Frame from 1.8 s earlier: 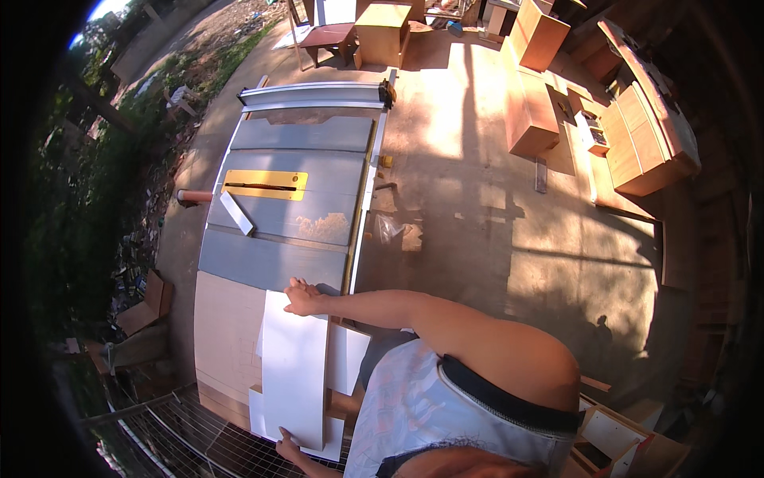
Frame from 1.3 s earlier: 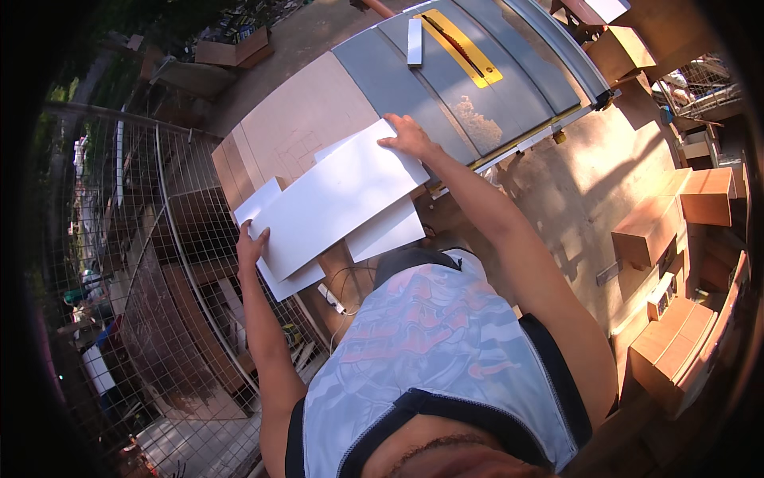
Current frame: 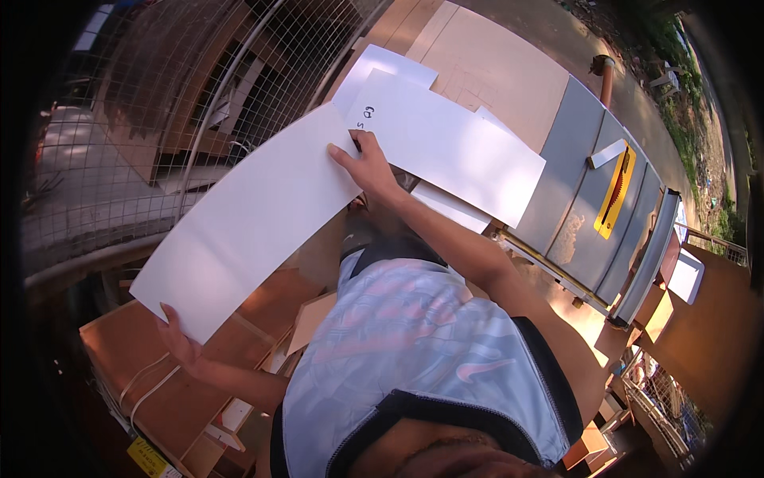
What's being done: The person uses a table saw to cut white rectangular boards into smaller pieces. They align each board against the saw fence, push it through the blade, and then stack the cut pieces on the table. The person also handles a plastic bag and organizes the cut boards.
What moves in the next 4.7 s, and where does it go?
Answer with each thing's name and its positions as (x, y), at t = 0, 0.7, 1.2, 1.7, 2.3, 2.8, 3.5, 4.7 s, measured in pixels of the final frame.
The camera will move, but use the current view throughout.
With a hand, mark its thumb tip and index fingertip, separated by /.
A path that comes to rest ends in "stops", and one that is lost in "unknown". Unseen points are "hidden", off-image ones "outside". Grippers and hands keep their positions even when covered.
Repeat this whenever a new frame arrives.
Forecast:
long white rectangular board: (245, 219) (270, 265) (283, 267) (271, 273) (274, 279) (274, 279) (274, 279) hidden
left hand: (164, 299)/(165, 282) (251, 276)/(248, 283) (272, 277)/(266, 284) (266, 276)/(261, 280) (337, 215)/(336, 213) (351, 230)/(347, 230) (330, 240)/(330, 243) (339, 441)/(348, 439)
right hand: (332, 149)/(349, 137) (329, 207)/(339, 209) (334, 205)/(350, 205) (330, 205)/(345, 205) (302, 228)/(303, 214) (312, 238)/(310, 228) (339, 203)/(351, 201) (357, 372)/(351, 362)

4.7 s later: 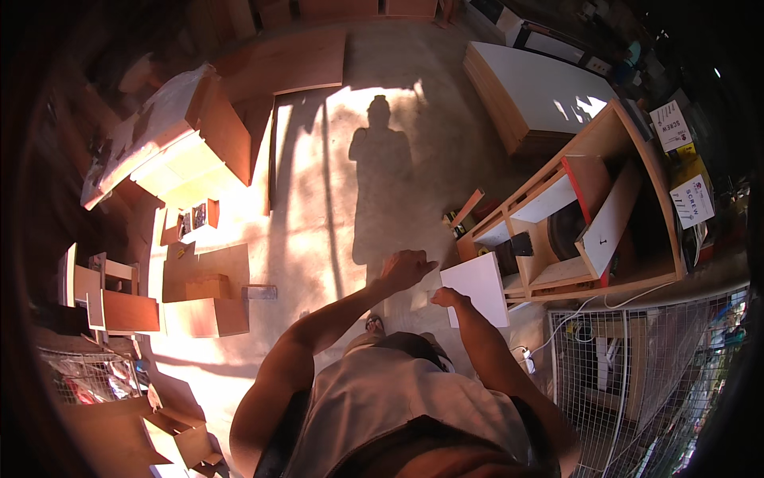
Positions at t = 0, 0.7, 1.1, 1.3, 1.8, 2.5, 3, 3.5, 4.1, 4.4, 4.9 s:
left hand: (435, 266)/(422, 270) (314, 235)/(308, 238) (349, 211)/(347, 216) (369, 116)/(366, 118) (364, 88)/(365, 93) (364, 38)/(361, 42) (378, 25)/(375, 29) (367, 30)/(367, 31) outside/(349, 2) outside outside
right hand: (429, 301)/(436, 300) (446, 209)/(450, 214) (395, 105)/(400, 113) (356, 52)/(345, 52) (449, 75)/(452, 81) (424, 41)/(425, 45) (439, 45)/(439, 47) (417, 11)/(418, 14) (400, 9)/(402, 11) outside outside

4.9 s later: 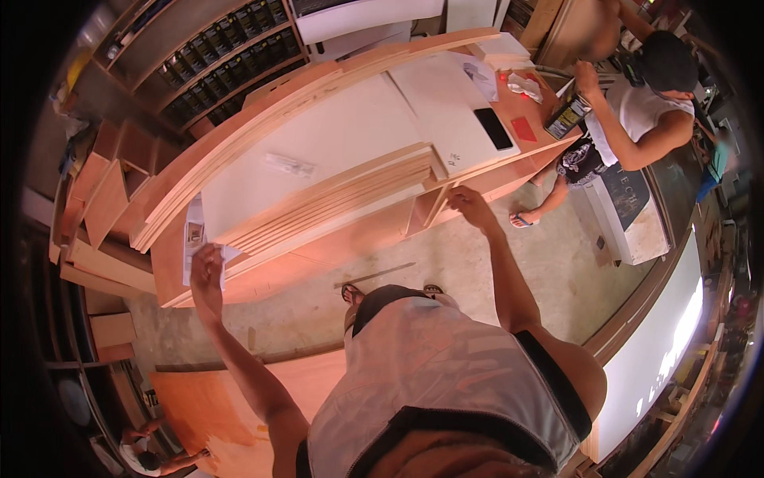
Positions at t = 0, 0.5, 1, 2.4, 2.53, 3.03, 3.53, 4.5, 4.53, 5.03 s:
bundle of long plywood strips: (304, 93) (304, 93) (252, 132) (269, 118) (269, 121) (248, 94) (271, 114) (283, 112) (286, 110) (270, 122)
left hand: (217, 255)/(213, 248) (211, 190)/(200, 144) (205, 190)/(197, 164) (213, 181)/(203, 158) (213, 175)/(202, 155) (183, 133)/(192, 141) (206, 171)/(196, 155) (211, 189)/(210, 157) stops
right hand: (450, 198)/(448, 195) (450, 173)/(450, 170) (395, 137)/(408, 137) (376, 128)/(385, 125) (377, 127)/(384, 125) (376, 126)/(382, 125) (377, 127)/(383, 126) (376, 127)/(381, 127) (377, 128)/(382, 127) (353, 121)/(364, 106)

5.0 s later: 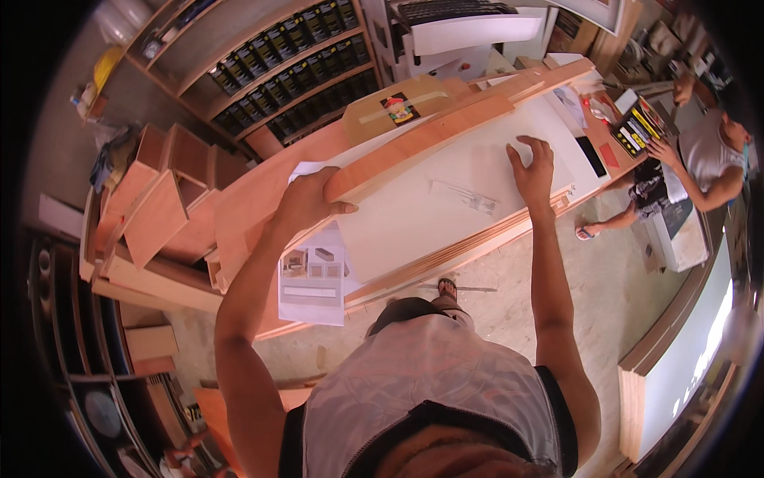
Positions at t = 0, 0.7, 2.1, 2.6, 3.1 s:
bundle of long plywood strips: (418, 141) (362, 175) (375, 165) (326, 162) (238, 266)
left hand: (350, 212)/(337, 172) (296, 247)/(276, 195) (302, 243)/(292, 205) (252, 275)/(228, 254) (233, 370)/(215, 367)
right hand: (508, 150)/(518, 136) (473, 133)/(444, 102) (471, 129)/(445, 103) (432, 93)/(403, 68) (268, 176)/(238, 185)

